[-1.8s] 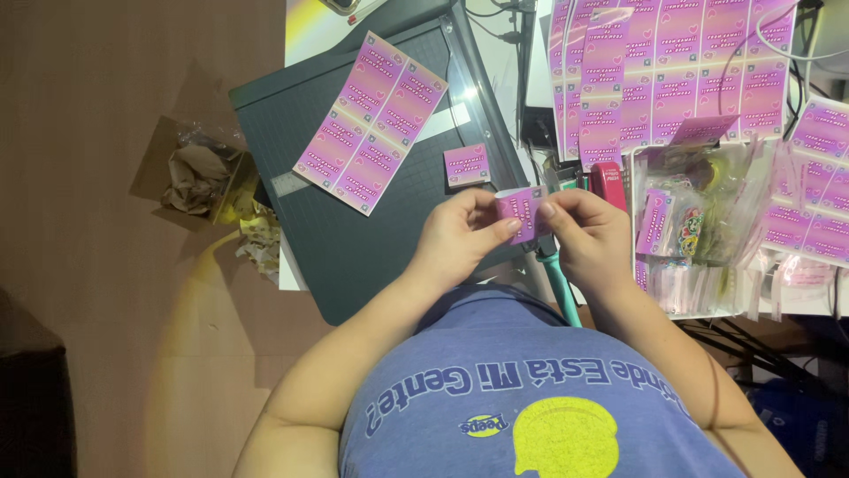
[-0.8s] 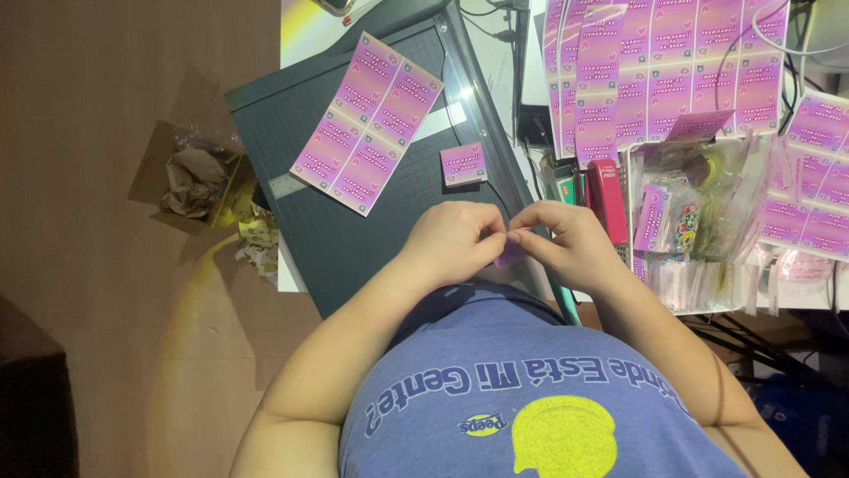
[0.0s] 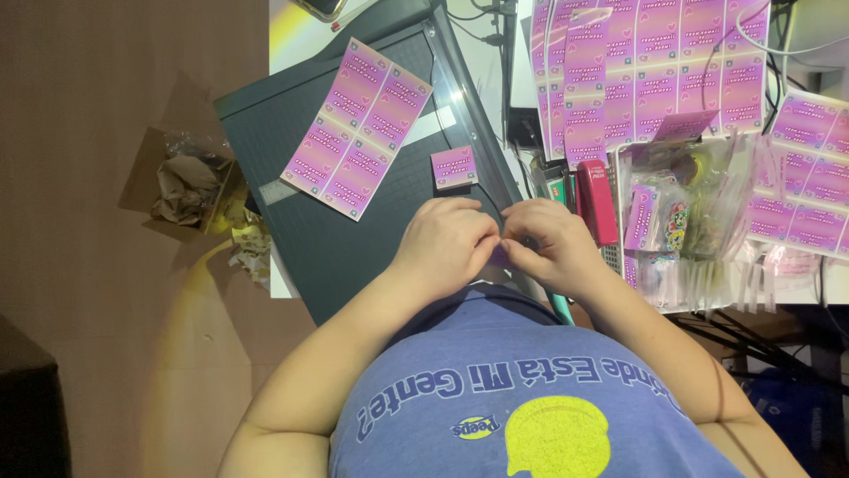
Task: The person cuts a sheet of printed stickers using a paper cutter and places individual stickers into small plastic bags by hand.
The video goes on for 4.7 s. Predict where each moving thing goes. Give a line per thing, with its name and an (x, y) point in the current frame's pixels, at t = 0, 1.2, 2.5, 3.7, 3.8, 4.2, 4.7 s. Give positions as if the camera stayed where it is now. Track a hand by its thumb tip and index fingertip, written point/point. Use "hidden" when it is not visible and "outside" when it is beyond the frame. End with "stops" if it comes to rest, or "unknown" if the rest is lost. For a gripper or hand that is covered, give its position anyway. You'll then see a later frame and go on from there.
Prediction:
folded pink label card: (499, 252) (496, 257) (449, 158) (423, 156) stops
small clear plastic bag: hidden hidden hidden (762, 272) (764, 269) (802, 278) (540, 219)
stack of cartoon stickers: hidden hidden hidden hidden hidden (800, 279) (522, 274)
left hand: (493, 239)/(494, 236) (489, 239)/(495, 238) (427, 162)/(426, 162) (461, 218)/(455, 190) (461, 218)/(456, 192) (496, 239)/(495, 213) (530, 266)/(529, 225)
right hand: (501, 242)/(506, 243) (499, 241)/(497, 244) (743, 208)/(753, 204) (752, 286)/(773, 277) (758, 283)/(783, 285) outside (573, 233)/(548, 225)

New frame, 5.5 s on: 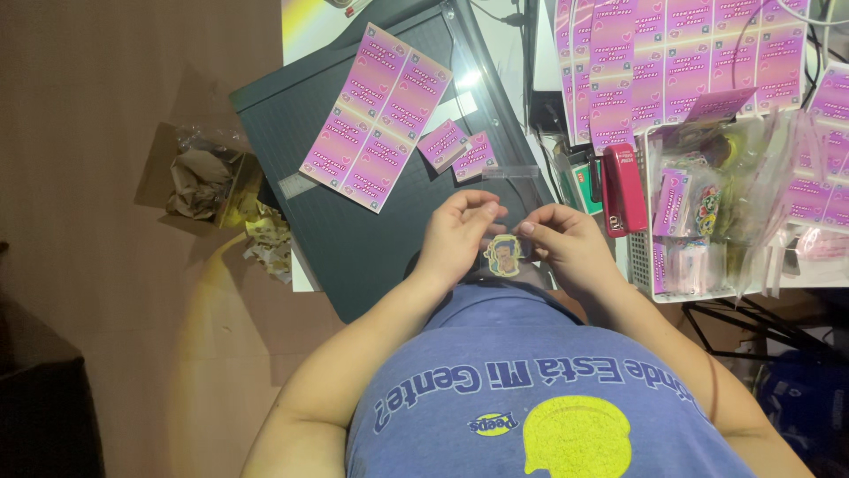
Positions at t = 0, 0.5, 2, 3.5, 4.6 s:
small clear plastic bag: (508, 222) (542, 207) (577, 266) (461, 243) (461, 243)
stack of cartoon stickers: (503, 255) (521, 243) (526, 245) (528, 239) (519, 214)
left hand: (493, 205)/(495, 199) (527, 239)/(517, 212) (533, 252)/(538, 193) (536, 234)/(550, 205) (522, 223)/(517, 183)
right hand: (523, 226)/(525, 227) (545, 222)/(548, 219) (543, 260)/(536, 252) (543, 224)/(545, 216) (566, 200)/(574, 181)

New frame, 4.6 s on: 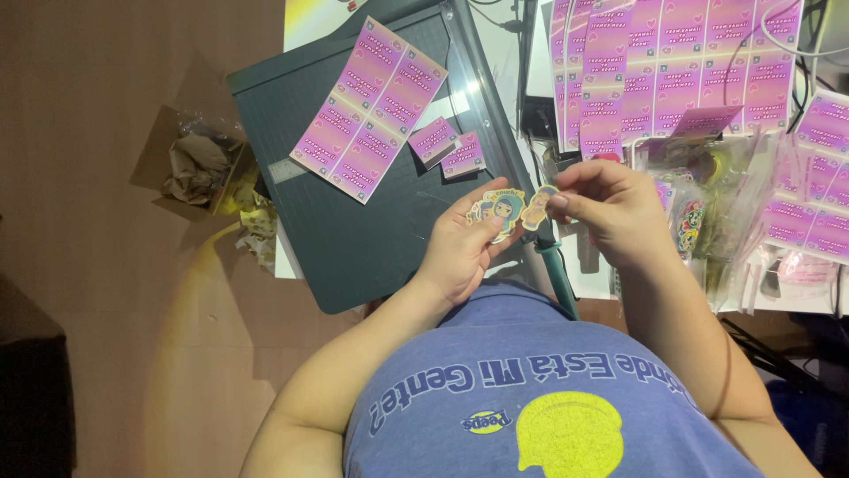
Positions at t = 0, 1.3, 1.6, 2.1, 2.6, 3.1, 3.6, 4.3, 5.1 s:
small clear plastic bag: (435, 219) (435, 219) (435, 219) (435, 219) (435, 219) (435, 219) (435, 219) (435, 219) (444, 240)
stack of cartoon stickers: (501, 212) (503, 219) (502, 221) (505, 228) (503, 226) (496, 224) (503, 226) (497, 203) (536, 199)
left hand: (504, 221)/(502, 182) (504, 229)/(507, 188) (506, 230)/(507, 190) (499, 236)/(510, 196) (481, 221)/(498, 186) (497, 229)/(496, 182) (493, 221)/(502, 178) (500, 218)/(485, 172) (481, 226)/(489, 195)
right hand: (548, 200)/(557, 183) (524, 220)/(531, 204) (534, 211)/(537, 199) (515, 231)/(514, 201) (553, 230)/(556, 212) (540, 225)/(535, 211) (529, 233)/(524, 221) (506, 214)/(515, 178) (553, 197)/(564, 178)

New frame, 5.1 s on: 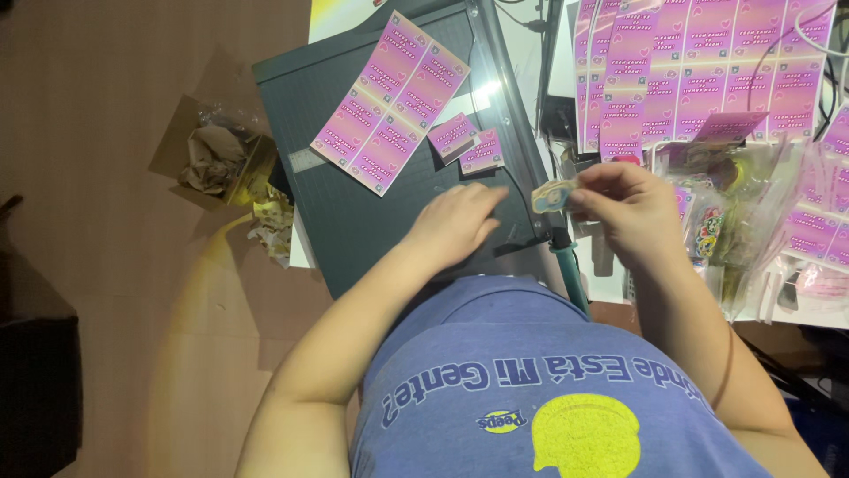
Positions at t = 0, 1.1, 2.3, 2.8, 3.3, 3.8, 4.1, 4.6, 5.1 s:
small clear plastic bag: (464, 230) (502, 234) (499, 222) (525, 234) (533, 220) (544, 220) (538, 223) (549, 217) (557, 219)
stack of cartoon stickers: (553, 197) (566, 202) (532, 221) (526, 228) (521, 202) (513, 199) (521, 202) (530, 192) (533, 193)
left hand: (496, 222)/(505, 192) (530, 234)/(529, 172) (529, 201)/(520, 160) (523, 220)/(523, 212) (511, 194)/(487, 148) (508, 190)/(487, 155) stops
right hand: (570, 196)/(582, 177) (588, 196)/(594, 173) (550, 217)/(554, 200) (540, 230)/(529, 201) (543, 212)/(544, 192) (535, 212)/(538, 201) (524, 234)/(527, 204) (533, 212)/(540, 196) (535, 214)/(537, 203)

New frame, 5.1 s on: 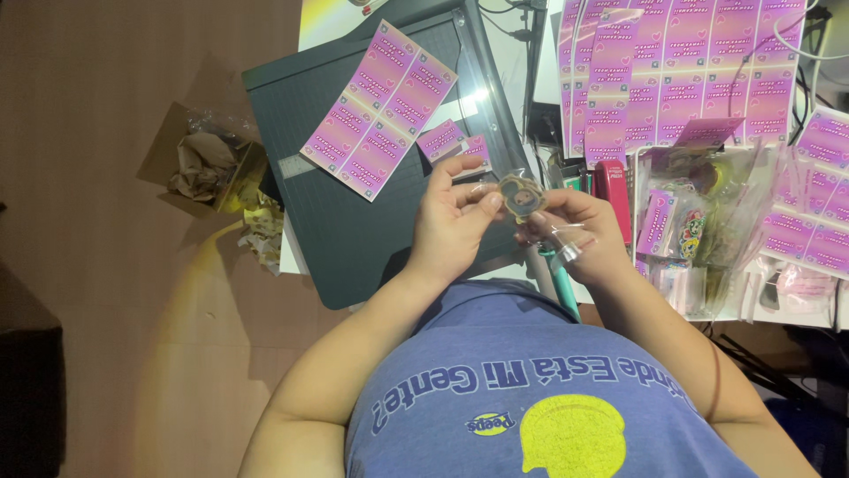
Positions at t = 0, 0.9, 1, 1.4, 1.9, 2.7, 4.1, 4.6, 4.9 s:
stack of cartoon stickers: (521, 198) (519, 220) (522, 220) (518, 215) (503, 197) (514, 210) (517, 216) (518, 217) (516, 227)
left hand: (497, 198)/(480, 163) (508, 205)/(491, 172) (507, 205)/(490, 167) (509, 213)/(491, 170) (493, 197)/(468, 157) (500, 204)/(489, 161) (510, 226)/(507, 207) (504, 216)/(499, 227) (502, 211)/(506, 203)
right hand: (524, 218)/(526, 208) (528, 218)/(533, 211) (541, 210)/(535, 206) (542, 204)/(536, 205) (561, 221)/(552, 218) (573, 213)/(604, 192) (529, 225)/(533, 213) (533, 221)/(535, 214) (519, 246)/(529, 221)

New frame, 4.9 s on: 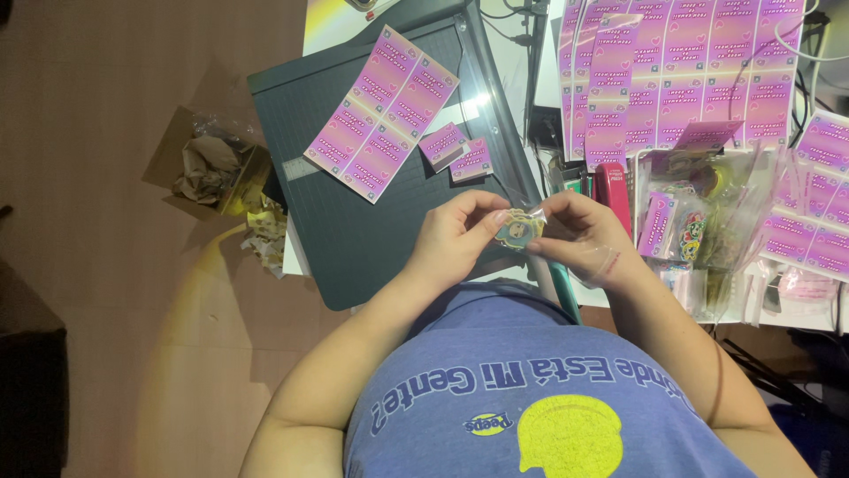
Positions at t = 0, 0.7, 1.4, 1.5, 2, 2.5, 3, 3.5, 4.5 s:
small clear plastic bag: (552, 239) (553, 236) (554, 235) (552, 229) (553, 234) (554, 233) (555, 230) (560, 224) (563, 223)
stack of cartoon stickers: (516, 228) (523, 227) (524, 219) (525, 215) (530, 222) (528, 216) (529, 212) (535, 205) (527, 212)
left hand: (503, 212)/(506, 204) (499, 213)/(500, 194) (508, 228)/(507, 187) (515, 225)/(501, 184) (515, 219)/(518, 212) (516, 224)/(514, 220) (530, 222)/(525, 207) (524, 214)/(517, 215) (524, 229)/(523, 194)
right hand: (519, 247)/(530, 223) (537, 223)/(537, 219) (539, 223)/(545, 203) (538, 226)/(551, 200) (542, 224)/(549, 203) (549, 213)/(558, 191) (545, 212)/(560, 188) (554, 209)/(563, 188) (543, 227)/(555, 186)

